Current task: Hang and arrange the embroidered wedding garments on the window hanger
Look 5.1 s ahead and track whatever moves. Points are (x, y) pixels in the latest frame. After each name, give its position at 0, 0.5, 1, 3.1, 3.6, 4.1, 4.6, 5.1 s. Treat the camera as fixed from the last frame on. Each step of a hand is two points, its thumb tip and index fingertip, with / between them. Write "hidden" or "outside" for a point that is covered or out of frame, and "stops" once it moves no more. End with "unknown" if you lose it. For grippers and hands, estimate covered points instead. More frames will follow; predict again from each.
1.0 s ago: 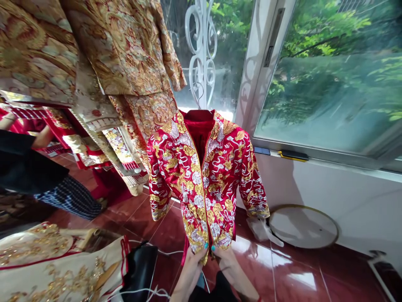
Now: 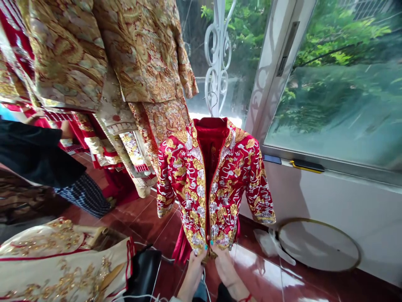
left hand: (208, 249)/(202, 246) (207, 244)/(203, 240) (205, 244)/(202, 242) (202, 241)/(199, 236) (203, 242)/(200, 244) (202, 242)/(201, 239) (203, 242)/(203, 242) (204, 243)/(205, 241)
right hand: (212, 244)/(211, 239) (209, 240)/(208, 236) (219, 242)/(218, 245) (206, 239)/(208, 232) (207, 237)/(208, 230) (213, 242)/(213, 248) (208, 245)/(206, 246) (213, 242)/(211, 248)

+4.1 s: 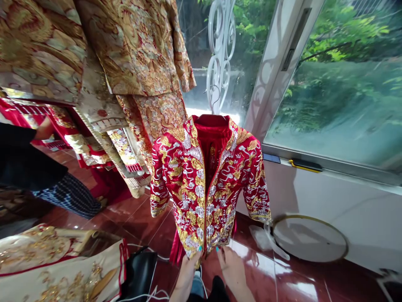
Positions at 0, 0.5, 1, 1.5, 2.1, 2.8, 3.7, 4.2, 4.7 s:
red embroidered jacket: (206, 185) (207, 184) (207, 184) (206, 185) (206, 180) (205, 181) (204, 172) (203, 169) (205, 167)
left hand: (202, 250)/(201, 246) (203, 250)/(203, 248) (205, 251)/(205, 248) (203, 248)/(203, 247) (201, 244)/(194, 236) (201, 231)/(202, 228) (202, 203)/(204, 201) (154, 153)/(151, 151) (155, 142)/(158, 144)
right hand: (214, 249)/(214, 255) (208, 252)/(206, 252) (214, 249)/(212, 255) (209, 247)/(211, 251) (202, 235)/(206, 244) (201, 203)/(205, 210) (205, 140)/(205, 149) (254, 144)/(260, 140) (249, 143)/(252, 137)

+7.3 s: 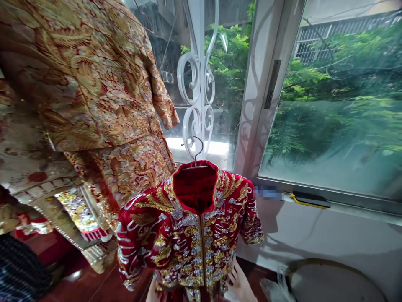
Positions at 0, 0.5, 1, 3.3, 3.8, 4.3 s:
red embroidered jacket: (198, 235) (193, 245) (196, 251) stops
wooden hanger with black arms: hidden hidden hidden hidden outside (240, 261)

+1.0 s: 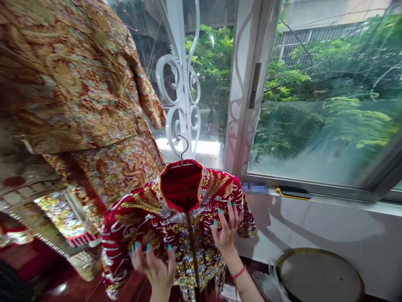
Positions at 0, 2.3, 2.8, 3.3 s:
wooden hanger with black arms: hidden hidden outside (223, 250)

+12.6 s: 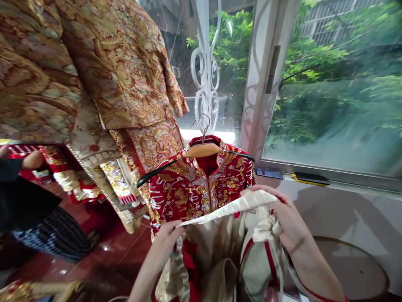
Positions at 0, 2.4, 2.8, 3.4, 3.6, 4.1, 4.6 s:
cream skirt with red trim: (226, 252) (205, 221) (205, 223) (198, 222) (202, 223) (207, 232) (205, 235)
right hand: (254, 203)/(248, 192) (227, 167)/(228, 159) (232, 166)/(232, 159) (232, 163)/(235, 159) (229, 166)/(231, 161) (231, 165)/(228, 155) (229, 163)/(225, 152)

